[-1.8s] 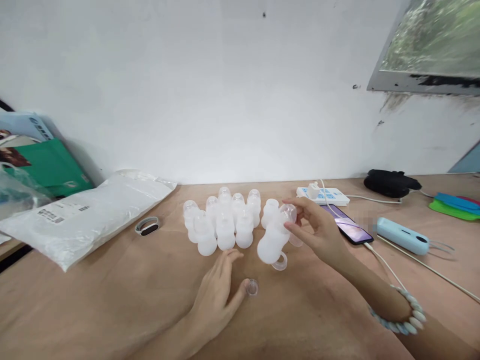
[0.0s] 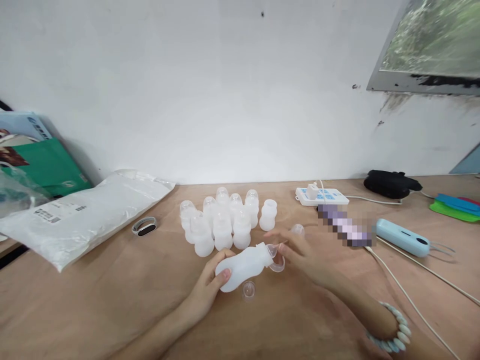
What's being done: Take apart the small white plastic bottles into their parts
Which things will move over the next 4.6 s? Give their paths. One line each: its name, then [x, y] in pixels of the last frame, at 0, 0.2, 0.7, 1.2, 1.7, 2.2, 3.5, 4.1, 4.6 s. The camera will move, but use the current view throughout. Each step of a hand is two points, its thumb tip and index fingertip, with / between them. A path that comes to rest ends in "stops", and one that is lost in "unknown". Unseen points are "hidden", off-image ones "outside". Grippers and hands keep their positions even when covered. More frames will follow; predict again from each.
white plastic bottle: [241, 267] [241, 271] [237, 264] [243, 267] [234, 258] [240, 254] [260, 224] stops
translucent screw ring: [264, 254] [266, 258] [260, 256] [266, 257] [275, 240] [257, 287] [261, 265] [262, 255] [248, 276]
clear silicone nipple: [272, 250] [274, 256] [275, 256] [276, 256] [286, 238] [268, 281] [270, 264] [273, 255] [256, 277]
left hand: [232, 265]/[235, 269] [234, 267]/[234, 275] [225, 249]/[237, 271] [234, 259]/[237, 274] [221, 245]/[239, 265] [244, 281]/[241, 250] [241, 276]/[249, 249] [243, 275]/[250, 257] [251, 271]/[252, 286]
right hand: [274, 241]/[267, 240] [262, 257]/[263, 264] [264, 273]/[254, 249] [266, 265]/[261, 233] [276, 251]/[272, 235] [260, 300]/[252, 276] [258, 271]/[257, 260] [260, 263]/[258, 248] [255, 287]/[248, 280]

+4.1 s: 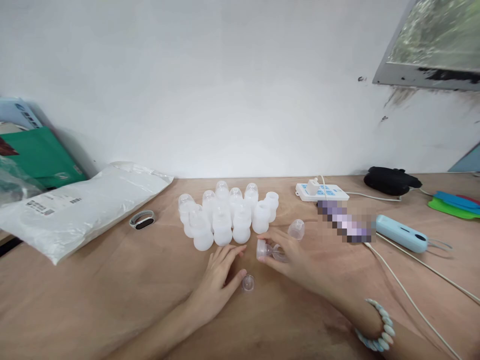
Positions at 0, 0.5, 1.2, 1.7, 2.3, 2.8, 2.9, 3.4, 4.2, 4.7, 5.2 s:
white plastic bottle: [251, 202] [251, 202] [251, 202] [251, 202] [251, 202] [248, 202] [247, 202] [263, 182] [247, 277] [241, 273] [239, 273]
clear dome cap: [251, 190] [251, 190] [251, 190] [251, 190] [251, 190] [252, 189] [251, 189] [299, 169] [279, 253] stops
translucent screw ring: [262, 250] [248, 271] [251, 286] [280, 236] [287, 256] [291, 259] stops
translucent screw ring: hidden hidden hidden hidden hidden hidden hidden [289, 173] [268, 262] [266, 256] [264, 259]
clear silicone nipple: [272, 250] [256, 271] [259, 282] [246, 270] [247, 266] [247, 266] [247, 267] [243, 269] hidden hidden hidden
left hand: [243, 269]/[250, 252] [251, 265]/[252, 281] [253, 281]/[245, 289] [241, 261]/[236, 272] [235, 262]/[231, 279] [239, 272]/[253, 273] [240, 272]/[247, 282] [233, 265]/[242, 272] [242, 299]/[233, 266] [240, 293]/[236, 262] [235, 294]/[237, 269]
right hand: [260, 257]/[257, 243] [255, 281]/[248, 275] [256, 301]/[247, 284] [283, 243]/[274, 232] [277, 262]/[277, 256] [251, 190]/[249, 184] [250, 189]/[248, 187] [293, 172]/[293, 161] [274, 257]/[275, 242] [271, 245]/[278, 250] [274, 250]/[275, 248]

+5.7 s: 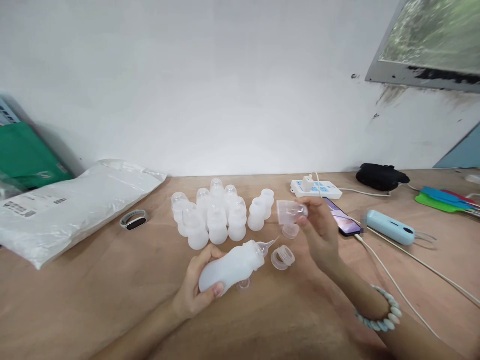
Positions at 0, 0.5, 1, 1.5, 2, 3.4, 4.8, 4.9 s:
white plastic bottle: [227, 269] [228, 269] [230, 267] [232, 266] [229, 267] [227, 257] [248, 206] [248, 206]
clear dome cap: [291, 212] [294, 223] stops
translucent screw ring: [255, 254] [256, 253] [256, 250] [257, 248] [256, 255] [270, 238] [270, 222] [270, 224]
clear silicone nipple: [265, 247] [266, 246] [266, 243] [267, 242] [266, 249] [280, 235] [274, 221] [274, 222]
left hand: [224, 284]/[224, 269] [231, 288]/[228, 266] [234, 283]/[229, 260] [236, 281]/[232, 257] [231, 278]/[228, 264] [222, 263]/[222, 258] [225, 257]/[227, 238] [226, 257]/[228, 239]
right hand: [298, 215]/[296, 206] [294, 221]/[296, 221] [276, 235]/[264, 231] [274, 237]/[262, 231] [255, 267]/[250, 252] [271, 246]/[264, 229] [267, 227]/[263, 204] [266, 231]/[264, 208]

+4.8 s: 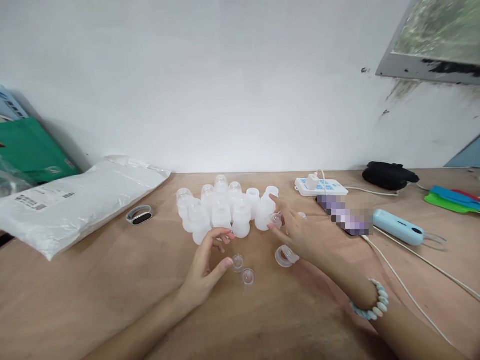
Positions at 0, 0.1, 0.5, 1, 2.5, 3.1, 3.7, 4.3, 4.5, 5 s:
translucent screw ring: [275, 219] [275, 221] [250, 256] [250, 259] [252, 268] [251, 265] [256, 268] [281, 229] [267, 243] hidden
clear silicone nipple: [279, 218] [279, 219] [256, 256] [257, 262] [261, 266] [258, 265] [263, 264] [247, 249] [244, 248] [249, 252]
left hand: [230, 253]/[232, 234] [231, 253]/[233, 235] [239, 260]/[247, 263] [245, 258]/[245, 274] [255, 270]/[257, 275] [250, 256]/[253, 267] [256, 271]/[254, 280] [245, 250]/[241, 264] [242, 248]/[240, 261] [245, 253]/[246, 266]
right hand: [272, 224]/[268, 201] [271, 228]/[269, 205] [254, 270]/[254, 266] [255, 272]/[247, 250] [255, 286]/[247, 259] [253, 282]/[246, 257] [254, 281]/[253, 261] [281, 236]/[272, 225] [274, 248]/[264, 245] [253, 264]/[248, 251]

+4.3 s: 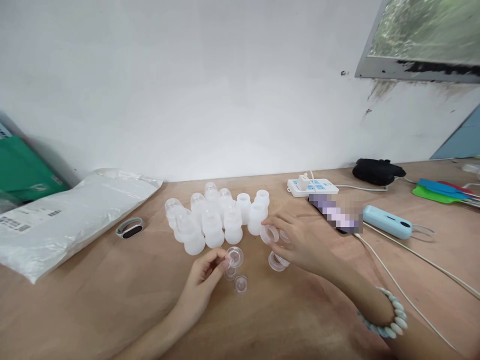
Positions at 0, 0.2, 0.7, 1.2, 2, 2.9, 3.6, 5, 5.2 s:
white plastic bottle: [233, 228] [233, 228] [233, 228] [233, 228] [235, 228] [220, 269] [219, 255] [225, 267] [222, 265]
clear dome cap: [233, 209] [233, 209] [233, 209] [233, 209] [246, 207] [261, 254] [287, 223] [294, 240] [294, 240]
translucent screw ring: [269, 234] [258, 248] hidden hidden [262, 259] stops
translucent screw ring: hidden hidden hidden hidden [242, 215] [247, 257] [241, 236] [253, 253] [251, 256]
clear silicone nipple: [235, 257] [232, 257] [238, 260] [246, 264] stops
clear silicone nipple: hidden hidden hidden hidden hidden [258, 253] [249, 229] [264, 251] [262, 256]
left hand: [233, 258]/[231, 273] [231, 257]/[231, 269] [235, 261]/[236, 274] [220, 255]/[225, 252] [220, 263]/[214, 248] [207, 264]/[217, 272] [208, 260]/[213, 254] [220, 276]/[219, 258] [213, 266]/[218, 260]
right hand: [271, 241]/[261, 231] [266, 253]/[256, 250] [243, 272]/[238, 259] [248, 265]/[247, 265] [242, 216]/[238, 204] [264, 252]/[254, 244] [301, 245]/[298, 232] [242, 259]/[253, 255] [237, 269]/[248, 260]

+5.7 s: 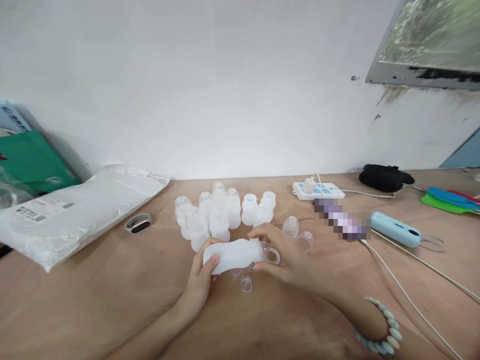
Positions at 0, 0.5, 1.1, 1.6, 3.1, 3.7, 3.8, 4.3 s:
white plastic bottle: [229, 256] [230, 258] [231, 249] [244, 232] [244, 226] stops
translucent screw ring: [256, 251] [257, 252] [261, 261] [257, 234] [240, 273] [241, 279] [241, 282] [246, 285]
clear silicone nipple: [265, 249] [268, 250] [272, 261] hidden [248, 273] [252, 279] stops
left hand: [221, 251]/[225, 255] [223, 255]/[225, 255] [212, 256]/[223, 248] [220, 257]/[224, 242] [247, 267]/[247, 283] [249, 273]/[248, 283] [250, 274]/[249, 283] [247, 279]/[241, 291]
right hand: [251, 267]/[248, 239] [254, 257]/[250, 243] [255, 273]/[252, 259] [251, 234]/[255, 234] [246, 286]/[240, 275] [240, 295]/[234, 267] [239, 297]/[234, 273] [241, 304]/[243, 274]

